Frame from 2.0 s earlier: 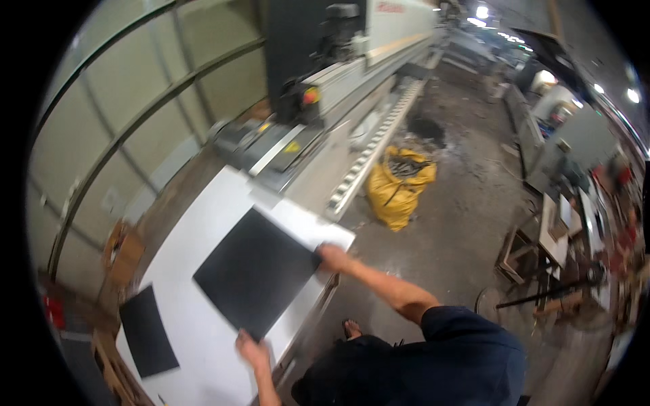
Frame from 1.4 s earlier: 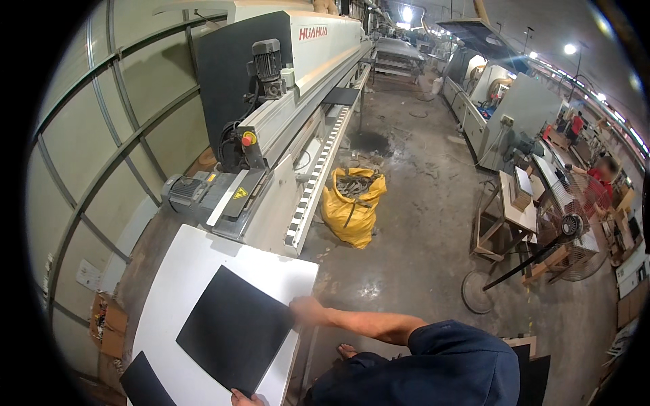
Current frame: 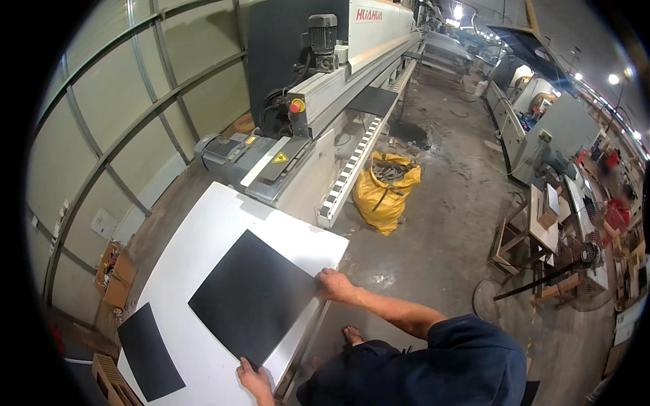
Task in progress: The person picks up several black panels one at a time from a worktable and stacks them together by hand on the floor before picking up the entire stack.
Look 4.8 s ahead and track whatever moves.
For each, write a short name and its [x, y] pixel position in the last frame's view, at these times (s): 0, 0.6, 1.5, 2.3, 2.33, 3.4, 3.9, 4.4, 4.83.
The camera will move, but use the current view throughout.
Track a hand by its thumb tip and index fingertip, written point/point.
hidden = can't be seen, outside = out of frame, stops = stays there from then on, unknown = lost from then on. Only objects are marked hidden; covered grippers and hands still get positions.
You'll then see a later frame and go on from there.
stack of black panels: [253, 298] [253, 300] [254, 299] [252, 298] [252, 298] hidden hidden [282, 332] [274, 338]
square black panel: [372, 100] [372, 100] [372, 100] [301, 193] [298, 194] [208, 331] [218, 317] [253, 323] [240, 328]
left hand: [258, 370]/[241, 358] [261, 373]/[244, 361] [262, 372]/[245, 361] [272, 334]/[260, 326] [276, 330]/[264, 321] [239, 348]/[239, 349] [249, 357]/[246, 358] [309, 399]/[292, 392] outside/[259, 401]
right hand: [320, 292]/[320, 280] [322, 292]/[318, 279] [319, 288]/[320, 283] [332, 214]/[330, 225] [330, 214]/[328, 225] [314, 282]/[321, 288] [313, 279]/[316, 273] [369, 300]/[351, 292] [354, 304]/[335, 301]

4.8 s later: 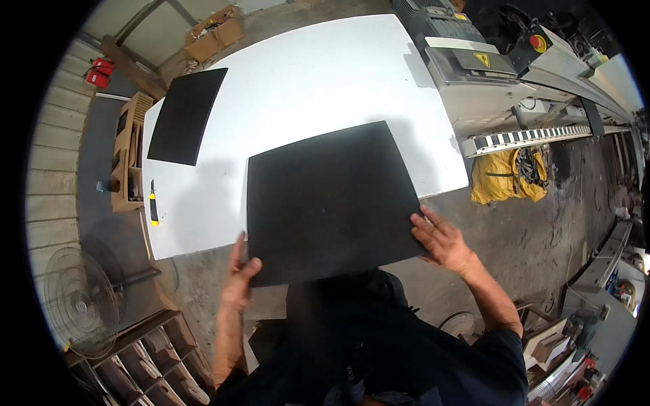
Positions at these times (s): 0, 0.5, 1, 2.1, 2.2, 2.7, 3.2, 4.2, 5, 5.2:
stack of black panels: [330, 206] [284, 145] [288, 138] [329, 161] [335, 170] [330, 326] [271, 365] [275, 356] [281, 357] [282, 358]
left hand: [260, 262]/[249, 236] [190, 186]/[186, 164] [201, 169]/[195, 155] [237, 176]/[235, 158] [240, 176]/[240, 156] [314, 281]/[321, 273] [282, 339]/[282, 336] [265, 331]/[266, 331] [271, 341]/[267, 339] [272, 342]/[267, 339]
right hand: [422, 246]/[415, 229] [425, 111]/[433, 81] [427, 111]/[429, 101] [416, 202]/[429, 180] [421, 217]/[435, 196] [341, 357]/[345, 351] [262, 375]/[263, 371] [279, 372]/[281, 371] [262, 369]/[261, 367] [263, 370]/[263, 368]

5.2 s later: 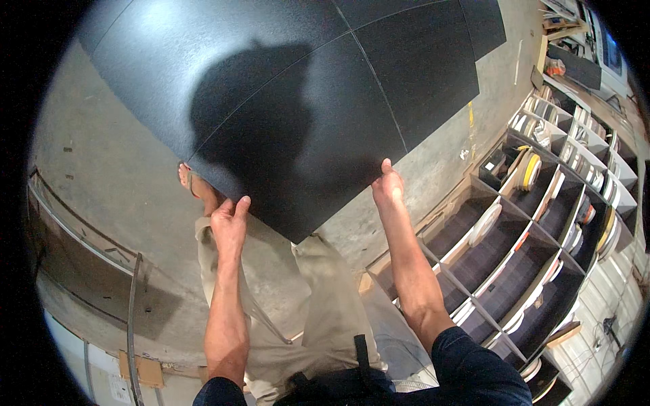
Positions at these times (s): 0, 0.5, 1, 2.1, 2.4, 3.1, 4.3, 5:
stack of black panels: [302, 135] [292, 144] [284, 160] [306, 149] [320, 156] [356, 136] [329, 136] [329, 136]
left hand: [245, 197]/[238, 216] [244, 181]/[241, 176] [212, 192]/[228, 176] [163, 138]/[180, 136] [290, 138]/[265, 100] [287, 124]/[272, 88] [291, 126]/[274, 89] [213, 326]/[215, 316]
right hand: [386, 158]/[380, 159] [390, 156]/[374, 152] [394, 155]/[378, 150] [395, 155]/[381, 150] [389, 156]/[371, 151] [412, 133]/[392, 120] [353, 225]/[338, 232] [415, 268]/[402, 262]

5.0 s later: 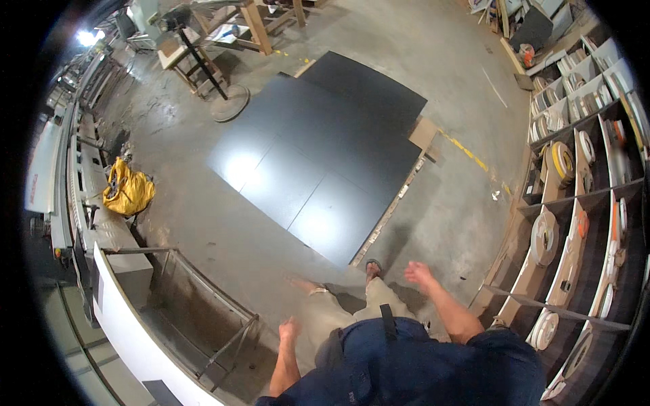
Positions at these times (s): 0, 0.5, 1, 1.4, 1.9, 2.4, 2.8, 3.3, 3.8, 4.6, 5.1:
square black panel: hidden [85, 271] [85, 271] [85, 271] [85, 271] [88, 274] [97, 284] [112, 294] [116, 301] stops
left hand: [292, 316]/[297, 316] [271, 336]/[278, 336] [224, 335]/[229, 331] [181, 321]/[185, 318] [133, 303]/[136, 300] [117, 304]/[122, 301] [109, 309]/[110, 307] [124, 311]/[127, 308] [129, 305]/[127, 316] [131, 307]/[126, 316] [123, 299]/[122, 310]
right hand: [410, 262]/[408, 266] [351, 266]/[354, 270] [283, 262]/[288, 267] [253, 238]/[258, 243] [135, 247]/[139, 249] [92, 270]/[95, 270] [104, 273]/[104, 271] [114, 266]/[117, 268] [112, 260]/[116, 259] stops

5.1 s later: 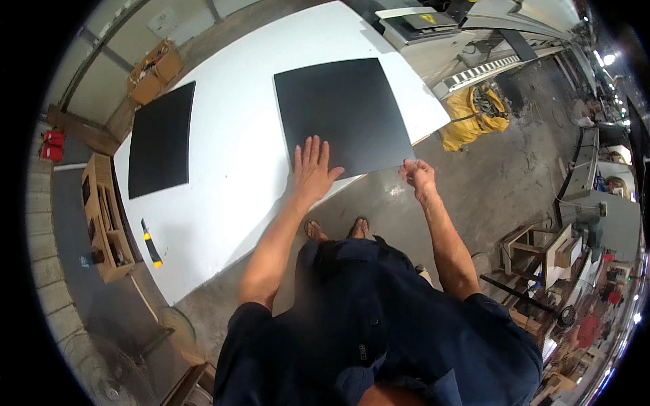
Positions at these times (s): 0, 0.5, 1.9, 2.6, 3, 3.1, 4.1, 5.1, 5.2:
square black panel: [518, 45] [518, 45] [518, 45] [462, 49] [440, 51] [431, 55] [347, 110] stops
left hand: [341, 167]/[324, 142] [305, 136]/[292, 120] [326, 186]/[322, 162] [541, 247]/[553, 184] [382, 141]/[372, 127] [372, 134]/[364, 126] [326, 195]/[305, 168] [307, 194]/[289, 168] [307, 194]/[288, 168]
right hand: [406, 159]/[407, 166] [355, 205]/[352, 211] [430, 149]/[425, 151] [451, 96]/[439, 100] [425, 89]/[427, 93] [417, 98]/[418, 103] [421, 135]/[421, 116] [412, 140]/[414, 125] [411, 140]/[413, 125]

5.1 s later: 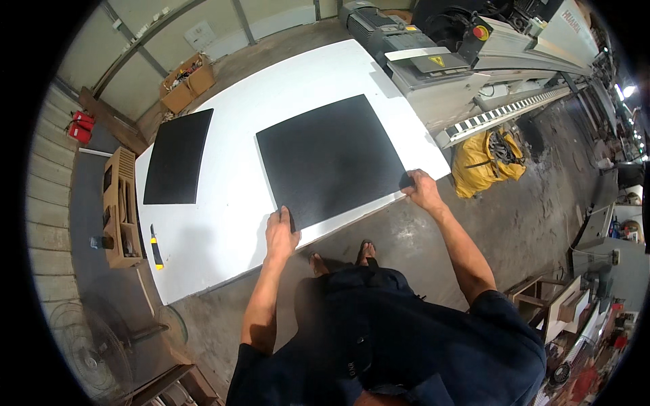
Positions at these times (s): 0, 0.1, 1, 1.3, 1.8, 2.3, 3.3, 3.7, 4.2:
square black panel: [331, 160] [329, 161] [338, 159] [338, 159] [336, 159] [334, 160] [347, 167] stops
left hand: [297, 233]/[282, 207] [296, 234]/[282, 208] [287, 234]/[278, 208] [288, 234]/[278, 207] [288, 235]/[279, 207] [289, 234]/[279, 208] [330, 235]/[333, 212] [337, 255]/[339, 240] [384, 266]/[386, 258]
right hand: [406, 190]/[409, 174] [405, 190]/[408, 174] [396, 189]/[402, 177] [397, 188]/[402, 177] [398, 188]/[403, 176] [396, 189]/[400, 175] [492, 210]/[509, 170] [379, 225]/[380, 208] [287, 278]/[286, 265]

